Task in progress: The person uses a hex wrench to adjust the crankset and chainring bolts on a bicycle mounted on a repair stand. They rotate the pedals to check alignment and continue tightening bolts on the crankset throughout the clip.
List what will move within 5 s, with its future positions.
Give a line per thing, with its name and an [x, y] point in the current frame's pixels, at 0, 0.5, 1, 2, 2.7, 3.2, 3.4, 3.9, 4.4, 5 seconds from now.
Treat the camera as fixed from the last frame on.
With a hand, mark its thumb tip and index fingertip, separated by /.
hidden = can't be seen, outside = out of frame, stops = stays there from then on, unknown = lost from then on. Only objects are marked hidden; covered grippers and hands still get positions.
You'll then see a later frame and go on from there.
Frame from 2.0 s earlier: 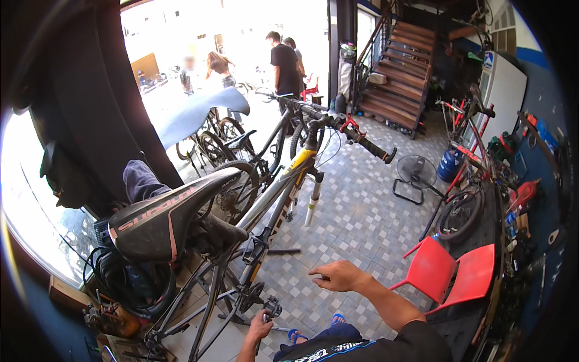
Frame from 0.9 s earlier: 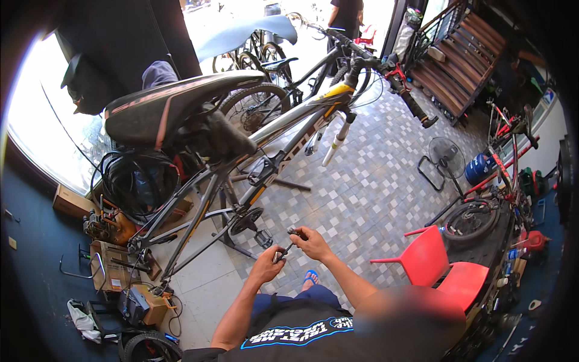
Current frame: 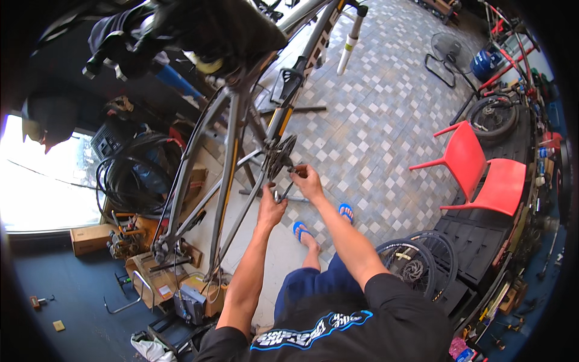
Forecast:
right hand: [289, 174]/[294, 168] [288, 167]/[291, 166] [287, 167]/[291, 165] [287, 166]/[291, 164] [288, 162]/[287, 169] [287, 164]/[289, 167] [287, 165]/[291, 166] [288, 159]/[288, 173] [287, 165]/[292, 166] [289, 160]/[287, 170]

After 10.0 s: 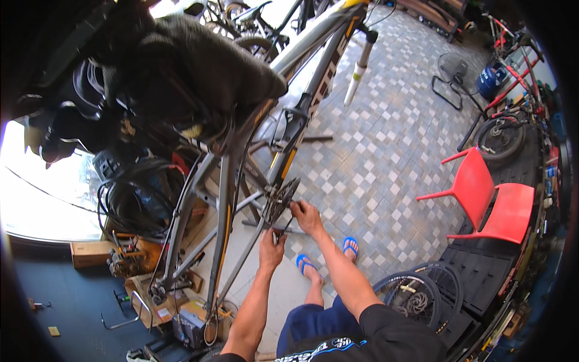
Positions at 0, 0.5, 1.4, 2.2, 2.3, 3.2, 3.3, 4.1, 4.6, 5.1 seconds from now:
black-handled crank puller tool: [293, 215] [294, 213] [291, 214] [295, 213] [296, 213] [314, 224] [319, 232] [316, 279] [281, 309] [266, 312]
silver hex wrench: [275, 239] [275, 237] [274, 238] [278, 235] [280, 235] [297, 239] [303, 248] [298, 291] [265, 313] [258, 312]
left hand: [284, 235]/[278, 233] [285, 234]/[279, 233] [283, 235]/[278, 233] [287, 234]/[282, 230] [289, 233]/[283, 229] [306, 243]/[301, 233] [314, 252]/[311, 238] [306, 297]/[307, 285] [270, 319]/[276, 308] [262, 318]/[270, 307]
right hand: [291, 202]/[294, 209] [289, 205]/[295, 203] [288, 205]/[292, 207] [289, 201]/[294, 204] [292, 199]/[296, 205] [316, 208]/[311, 213] [325, 216]/[319, 219] [306, 285]/[316, 276] [274, 328]/[289, 312] unknown

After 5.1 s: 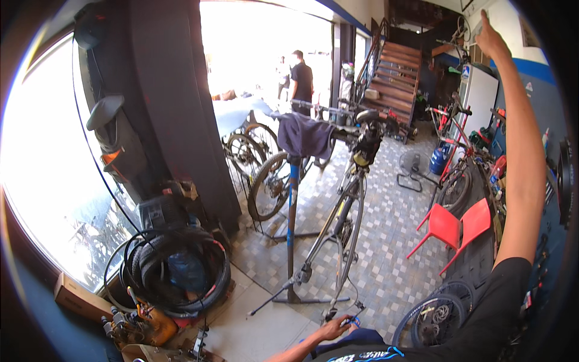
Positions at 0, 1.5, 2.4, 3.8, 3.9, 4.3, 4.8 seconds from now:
black-handled crank puller tool: [351, 320] [396, 291] [431, 248] [407, 216] [404, 223] [381, 240] [389, 238]
silver hex wrench: [344, 324] [381, 308] [419, 261] [407, 234] [402, 242] [381, 261] [392, 259]
left hand: [350, 325]/[352, 317] [392, 309]/[390, 300] [428, 261]/[424, 257] [413, 230]/[404, 226] [408, 239]/[400, 234] [389, 255]/[380, 250] [398, 251]/[390, 247]
right hand: [479, 33]/[481, 9] [396, 289]/[398, 278] [432, 244]/[433, 241] [410, 215]/[405, 211] [406, 222]/[401, 218] [405, 169]/[403, 166] [405, 136]/[404, 134]

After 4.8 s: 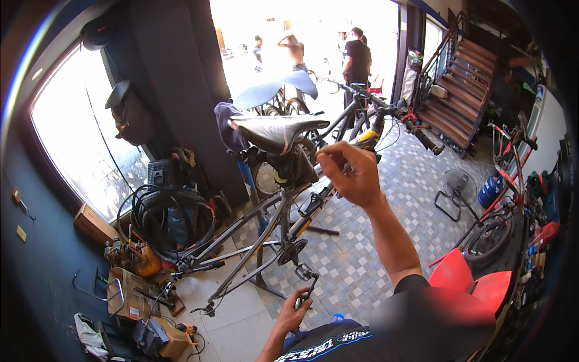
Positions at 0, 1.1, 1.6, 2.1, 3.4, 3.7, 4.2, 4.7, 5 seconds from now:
black-handled crank puller tool: [312, 280] [303, 282] [305, 284] [289, 293] [307, 288] [361, 275] [387, 270] [319, 294] [317, 301]
silver hex wrench: [299, 303] [289, 307] [290, 309] [274, 315] [287, 310] [341, 296] [368, 295] [300, 316] [294, 321]
left hand: [311, 300]/[308, 289] [301, 304]/[299, 293] [303, 306]/[300, 295] [287, 315]/[285, 303] [301, 309]/[300, 298] [353, 296]/[352, 286] [381, 291]/[378, 284] [314, 315]/[312, 303] [305, 320]/[304, 310]
right hand: [320, 158]/[323, 154] [334, 80]/[339, 67] [279, 116]/[285, 112] [298, 113]/[293, 117] [308, 160]/[308, 146] [379, 256]/[376, 248] [387, 271]/[387, 259] [315, 294]/[321, 285] [312, 301]/[318, 293]

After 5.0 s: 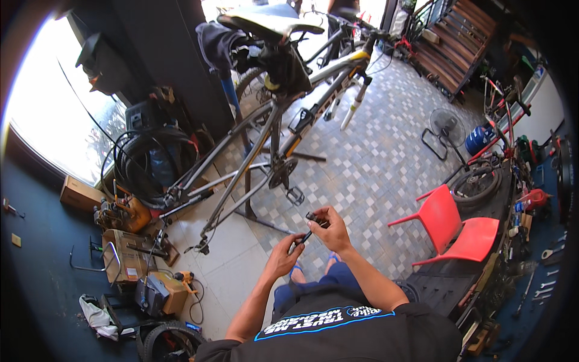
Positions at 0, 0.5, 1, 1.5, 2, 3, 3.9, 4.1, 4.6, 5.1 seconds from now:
black-handled crank puller tool: [314, 224] [312, 218] [295, 195] [287, 190] stops
silver hex wrench: [292, 248] [298, 240] [280, 211] [269, 206] stops
left hand: [303, 245]/[302, 234] [304, 240]/[302, 228] [288, 211]/[287, 203] [277, 205]/[276, 200] stops
right hand: [309, 223]/[315, 214] [306, 217]/[309, 213] [292, 192]/[296, 188] [285, 185]/[288, 185] [285, 182]/[287, 184] [286, 181]/[285, 187] [287, 180]/[285, 186] [287, 180]/[283, 187] [285, 182]/[286, 187] [284, 183]/[288, 183]

